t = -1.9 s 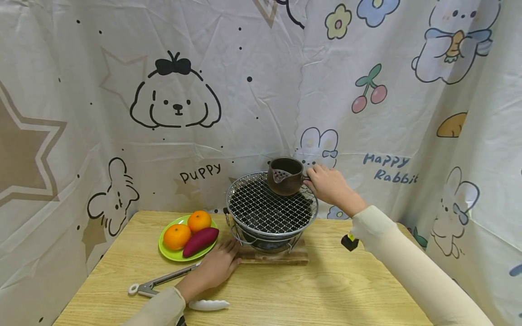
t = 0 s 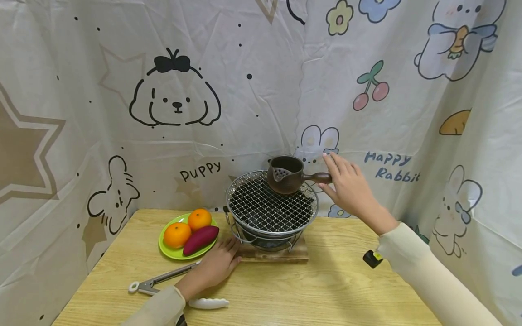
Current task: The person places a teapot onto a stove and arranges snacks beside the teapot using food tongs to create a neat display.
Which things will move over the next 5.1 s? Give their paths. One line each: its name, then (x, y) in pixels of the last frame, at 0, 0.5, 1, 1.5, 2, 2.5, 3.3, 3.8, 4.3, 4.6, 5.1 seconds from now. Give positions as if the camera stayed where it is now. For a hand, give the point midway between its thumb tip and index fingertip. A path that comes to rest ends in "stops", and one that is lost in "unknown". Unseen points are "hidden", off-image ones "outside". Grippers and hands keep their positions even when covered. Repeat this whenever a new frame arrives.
right hand: (320, 170) (328, 174) (330, 190) (322, 209) (313, 224) (305, 233) (298, 241) stops

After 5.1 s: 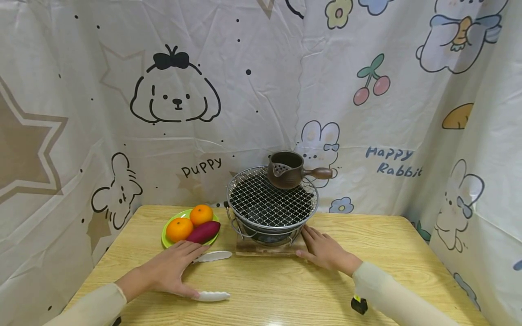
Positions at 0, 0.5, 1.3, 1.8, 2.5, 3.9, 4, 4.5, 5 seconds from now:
metal tongs with white tips: (185, 279) (185, 279) (186, 275) (187, 274) (190, 270) (194, 255) (193, 253) (185, 243) (182, 241)
left hand: (207, 265) (202, 267) (196, 273) (196, 273) (199, 271) (199, 254) (199, 252) (195, 243) (193, 239)

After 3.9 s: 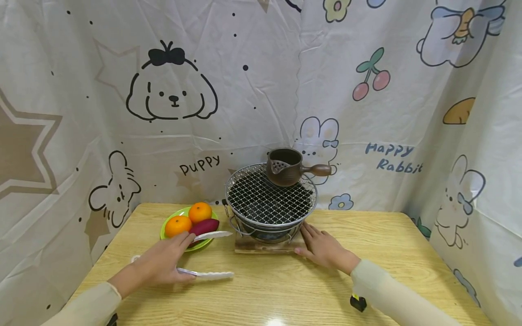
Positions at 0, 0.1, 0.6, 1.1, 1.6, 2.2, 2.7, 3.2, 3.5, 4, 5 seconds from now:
metal tongs with white tips: (185, 257) (184, 255) (177, 246) (174, 242) (170, 235) (164, 226) (161, 222) (165, 219) (166, 218) (168, 217) (166, 228)
left hand: (197, 252) (197, 250) (193, 242) (191, 237) (185, 231) (178, 221) (176, 219) (178, 215) (178, 213) (181, 212) (181, 225)

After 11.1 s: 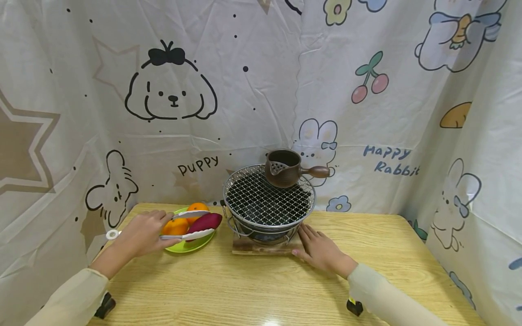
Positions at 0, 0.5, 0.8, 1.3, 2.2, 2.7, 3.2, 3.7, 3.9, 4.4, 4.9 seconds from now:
metal tongs with white tips: (166, 228) (165, 225) (163, 223) (160, 219) (154, 208) (151, 203) (149, 198) (149, 192) (152, 188) (156, 179) (170, 169)
purple sweet potato: (204, 225) (205, 221) (204, 218) (200, 213) (197, 201) (195, 195) (194, 190) (196, 184) (197, 181) (203, 174) (217, 167)
left hand: (179, 227) (181, 224) (177, 223) (175, 217) (170, 207) (165, 201) (164, 197) (164, 191) (166, 187) (171, 178) (186, 168)

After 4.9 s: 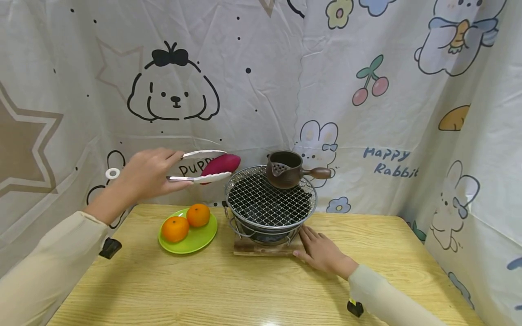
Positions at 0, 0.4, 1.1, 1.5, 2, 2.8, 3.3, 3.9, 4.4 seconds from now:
metal tongs with white tips: (174, 169) (191, 167) (205, 168) (206, 168) (210, 168) (214, 169) stops
purple sweet potato: (220, 168) (235, 168) (245, 171) (245, 172) (247, 173) stops
left hand: (189, 169) (207, 168) (217, 171) (218, 170) (222, 171) (223, 172) stops

